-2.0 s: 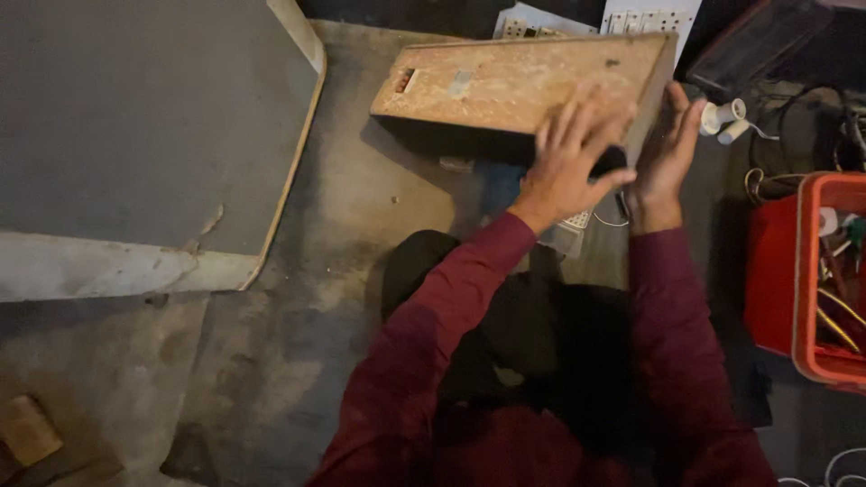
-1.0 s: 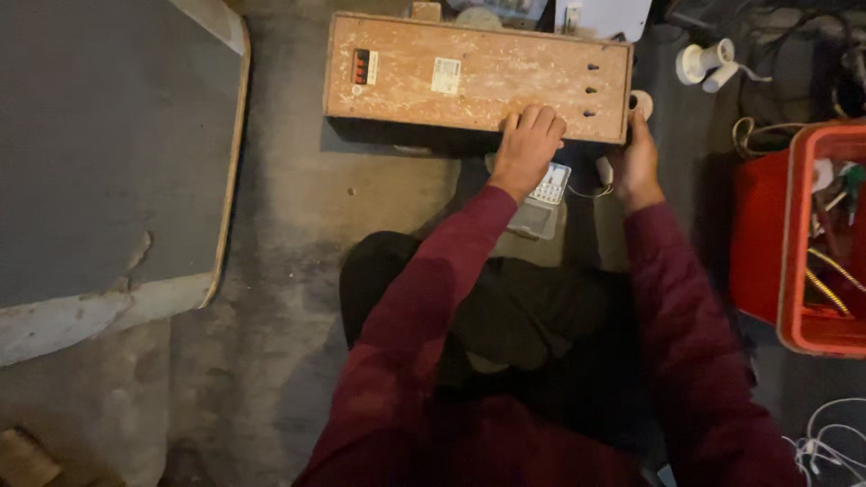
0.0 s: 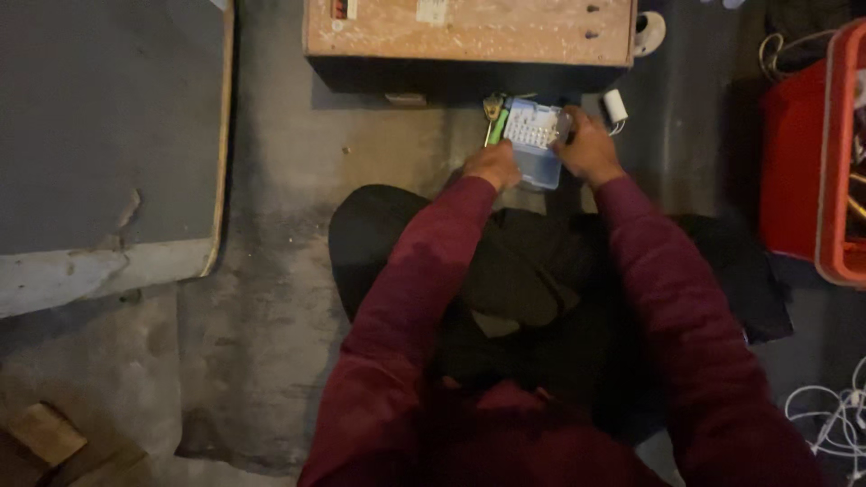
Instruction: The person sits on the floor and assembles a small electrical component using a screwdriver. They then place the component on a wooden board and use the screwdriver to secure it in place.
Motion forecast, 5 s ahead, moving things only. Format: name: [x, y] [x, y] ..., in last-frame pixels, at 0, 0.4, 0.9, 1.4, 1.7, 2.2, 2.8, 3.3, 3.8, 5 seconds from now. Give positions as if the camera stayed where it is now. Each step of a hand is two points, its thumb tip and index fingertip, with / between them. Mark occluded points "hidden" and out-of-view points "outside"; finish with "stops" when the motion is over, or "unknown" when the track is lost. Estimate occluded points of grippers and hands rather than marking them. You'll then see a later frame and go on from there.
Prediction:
clear plastic bit case: [533, 142] [555, 149] [547, 161] [572, 169] [581, 167] stops
yellow-handled screwdriver: [487, 135] [487, 135] [487, 135] [470, 172] [464, 185] [481, 149] [513, 81] [682, 33] [666, 9] [712, 78]
small green screwdriver: [499, 124] [499, 124] [499, 124] [499, 124] [501, 137] [505, 156] [493, 177] stops
left hand: [509, 168]/[506, 150] [529, 169]/[524, 149] [473, 153]/[465, 150] [479, 150]/[473, 137] [484, 165]/[487, 155] [467, 144]/[465, 142] [508, 81]/[507, 72] [536, 118]/[550, 69] [531, 126]/[552, 73] [504, 90]/[496, 68]
right hand: [553, 146]/[569, 108] [576, 138]/[595, 106] [552, 150]/[574, 121] [583, 151]/[601, 122] [513, 166]/[504, 141] [512, 156]/[510, 147] [587, 91]/[579, 95] [707, 45]/[705, 34] [666, 40]/[680, 35] [653, 78]/[664, 76]

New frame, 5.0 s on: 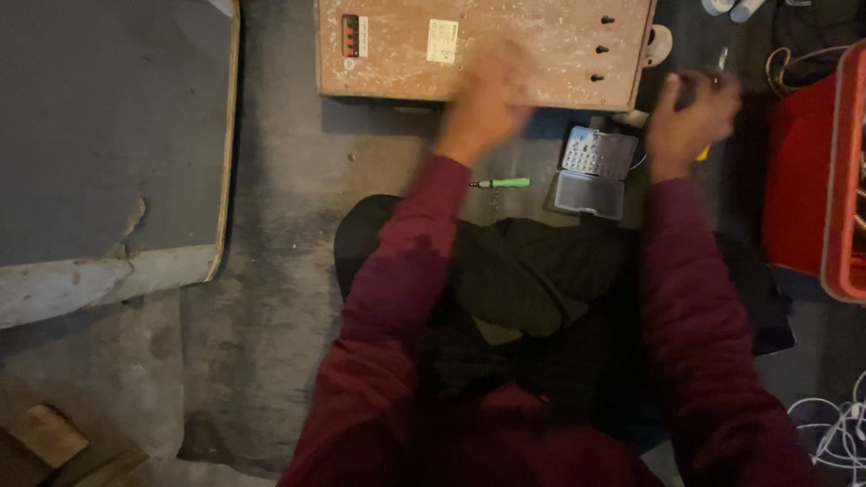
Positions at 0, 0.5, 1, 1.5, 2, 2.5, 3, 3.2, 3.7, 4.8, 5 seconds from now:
wooden speaker box: [483, 51] [482, 46] [558, 56] [558, 53] [577, 53] [593, 57] [600, 61] [599, 67] [606, 58] stops
power strip with red switches: hidden hidden [393, 16] [393, 16] [393, 16] [393, 16] [393, 16] [396, 17] outside [358, 29] [358, 29]
left hand: [513, 92]/[505, 68] [355, 61]/[305, 43] [430, 88]/[376, 62] [398, 43]/[380, 42] [422, 53]/[406, 59] [434, 59]/[408, 66] [403, 19]/[414, 17] [403, 43]/[386, 34] [398, 67]/[374, 24] [493, 7]/outside [495, 19]/outside
right hand: [672, 81]/[685, 79] [639, 79]/[640, 71] [726, 71]/[731, 65] [720, 74]/[695, 82] [756, 64]/[738, 54] [779, 68]/[749, 59] [776, 77]/[749, 66] [775, 75]/[747, 71] [788, 69]/[764, 70] [773, 74]/[816, 52] [692, 58]/[736, 15]

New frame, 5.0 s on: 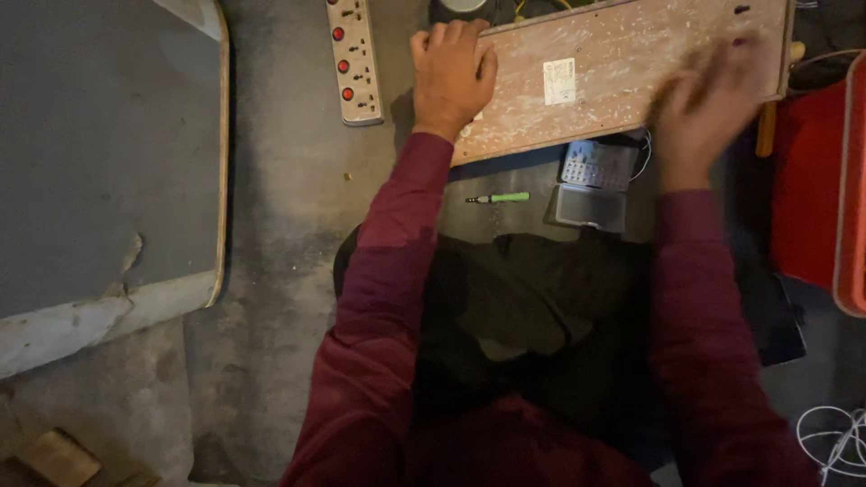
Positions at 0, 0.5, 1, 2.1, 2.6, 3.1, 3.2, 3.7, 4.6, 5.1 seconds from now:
wooden speaker box: [602, 78] [601, 73] [603, 78] [581, 100] stops
clear plastic bit case: [593, 185] [593, 185] [593, 185] [590, 185] [558, 189] [554, 189] [557, 190] [551, 200] [539, 222] [539, 222]
small green screwdriver: [501, 198] [501, 198] [501, 198] [501, 198] [525, 201] [525, 200] [532, 193] [536, 186] [543, 171] [538, 171]
left hand: [493, 50]/[483, 21] [535, 97]/[523, 44] [539, 124]/[531, 77] [552, 215]/[555, 192] [509, 200]/[510, 188] [512, 198]/[505, 186] [520, 212]/[509, 192] [526, 194]/[514, 176] [522, 174]/[521, 168] [533, 150]/[520, 134]
right hand: [688, 79]/[729, 37] [588, 106]/[589, 66] [589, 115]/[589, 74] [617, 162]/[624, 141] [599, 159]/[603, 155] [585, 169]/[591, 157] [580, 169]/[584, 159] [559, 205]/[567, 189] [561, 176]/[558, 153] [552, 187]/[544, 171]

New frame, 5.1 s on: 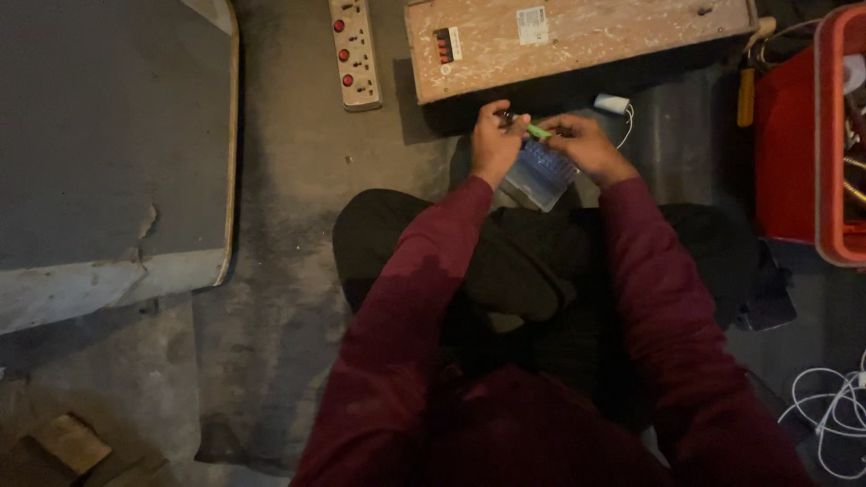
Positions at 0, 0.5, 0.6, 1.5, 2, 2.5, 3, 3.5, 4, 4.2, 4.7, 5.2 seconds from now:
small green screwdriver: [530, 129] [522, 130] [521, 132] [514, 139] [501, 159] [500, 156] [513, 153] [518, 151] [520, 152] [520, 151] [525, 126] [527, 129]
left hand: [524, 114]/[511, 102] [526, 124]/[525, 113] [525, 129]/[524, 119] [515, 143]/[515, 129] [507, 158]/[507, 147] [508, 155]/[513, 144] [519, 157]/[523, 144] [519, 158]/[525, 144] [521, 160]/[526, 146] [522, 154]/[528, 142] [535, 124]/[539, 124] [536, 129]/[540, 121]
right hand: [543, 145]/[535, 132] [549, 154]/[548, 147] [547, 156]/[546, 150] [547, 153]/[555, 151] [545, 159]/[550, 154] [559, 168]/[565, 162] [573, 166]/[579, 161] [561, 172]/[569, 166] [559, 160]/[562, 165] [553, 160]/[567, 157] [570, 118]/[568, 120] [560, 125]/[560, 123]

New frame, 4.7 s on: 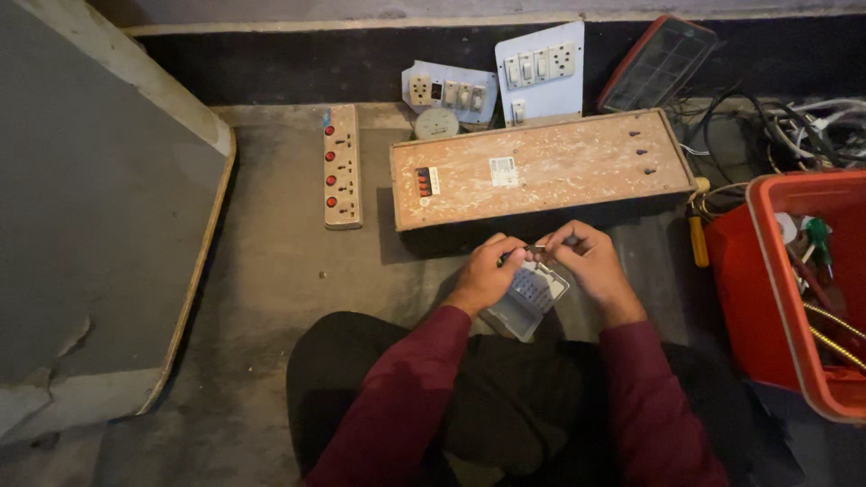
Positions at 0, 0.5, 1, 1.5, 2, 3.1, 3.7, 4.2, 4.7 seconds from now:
left hand: [523, 251]/[527, 251] [525, 256]/[528, 249] [524, 253]/[526, 251] [526, 249]/[524, 249] [524, 251]/[523, 246] [524, 236]/[528, 241] [524, 235]/[533, 242] [506, 217]/[504, 206] [498, 217]/[502, 194]
right hand: [553, 247]/[552, 248] [544, 252]/[545, 251] [544, 250]/[541, 249] [544, 245]/[542, 244] [539, 247]/[539, 246] [541, 240]/[537, 234] [538, 241]/[536, 235] [531, 243]/[509, 247] [517, 264]/[510, 261]

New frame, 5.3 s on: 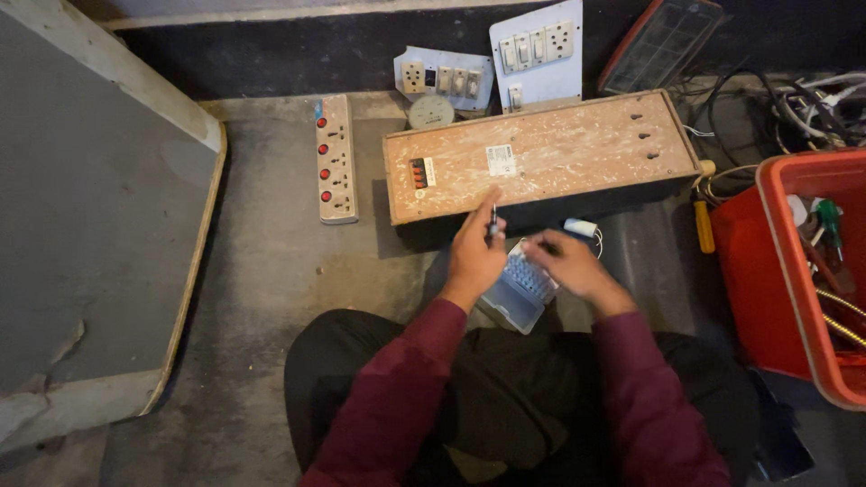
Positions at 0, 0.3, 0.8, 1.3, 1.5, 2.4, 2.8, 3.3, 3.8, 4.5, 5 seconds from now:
wooden speaker box: [537, 166] [537, 166] [537, 166] [537, 166] [537, 166] [537, 166] [537, 166] [537, 166] [537, 166] [540, 193] [541, 209]
clear plastic bit case: [520, 288] [533, 274] [528, 269] [527, 269] [527, 270] [517, 273] [506, 288] [477, 307] stops
small green screwdriver: [491, 226] hidden hidden hidden hidden hidden hidden hidden [532, 232] [563, 212] [551, 220]
left hand: [501, 237]/[498, 189] [496, 246]/[501, 198] [519, 270]/[508, 248] [521, 283]/[498, 259] [521, 280]/[498, 259] [508, 261]/[493, 265] [498, 263]/[488, 251] [517, 241]/[529, 240] [503, 197]/[507, 178] [505, 245]/[509, 191] [524, 239]/[507, 179]
right hand: [524, 254]/[526, 252] [496, 319]/[512, 282] [536, 269]/[544, 249] [528, 274]/[540, 256] [526, 275]/[541, 257] [527, 248]/[527, 249] [519, 264]/[521, 269] [517, 262]/[502, 269] [541, 228]/[528, 222] [558, 213]/[565, 197] [558, 229]/[560, 218]

